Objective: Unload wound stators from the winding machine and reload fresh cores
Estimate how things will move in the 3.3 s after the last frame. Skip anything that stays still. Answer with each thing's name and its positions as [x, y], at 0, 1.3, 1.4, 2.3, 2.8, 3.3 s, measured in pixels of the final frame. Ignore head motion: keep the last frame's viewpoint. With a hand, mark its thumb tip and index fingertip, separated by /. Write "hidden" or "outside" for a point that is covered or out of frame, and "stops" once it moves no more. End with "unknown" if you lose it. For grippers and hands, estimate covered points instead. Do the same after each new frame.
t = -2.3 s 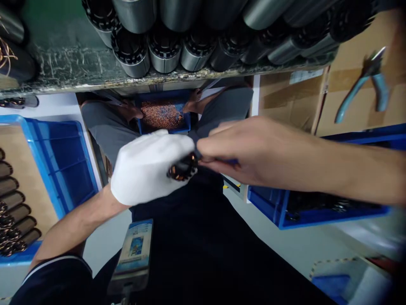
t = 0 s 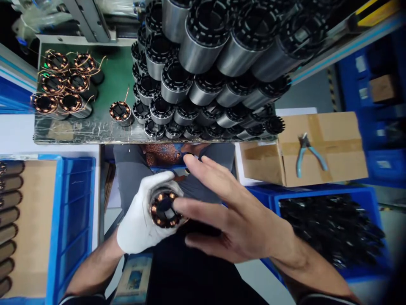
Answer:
copper-wound stator: [166, 208] [144, 179] [162, 191] [152, 185] [173, 196] [167, 216]
left hand: [183, 213]/[175, 174] [172, 184]/[165, 168] [183, 195]/[168, 174] [169, 185]/[162, 180] [189, 200]/[177, 173] [181, 210]/[175, 199]
right hand: [188, 216]/[168, 202] [184, 224]/[183, 223] [181, 210]/[184, 209] [172, 223]/[180, 230] [173, 181]/[175, 185] [184, 185]/[187, 189]

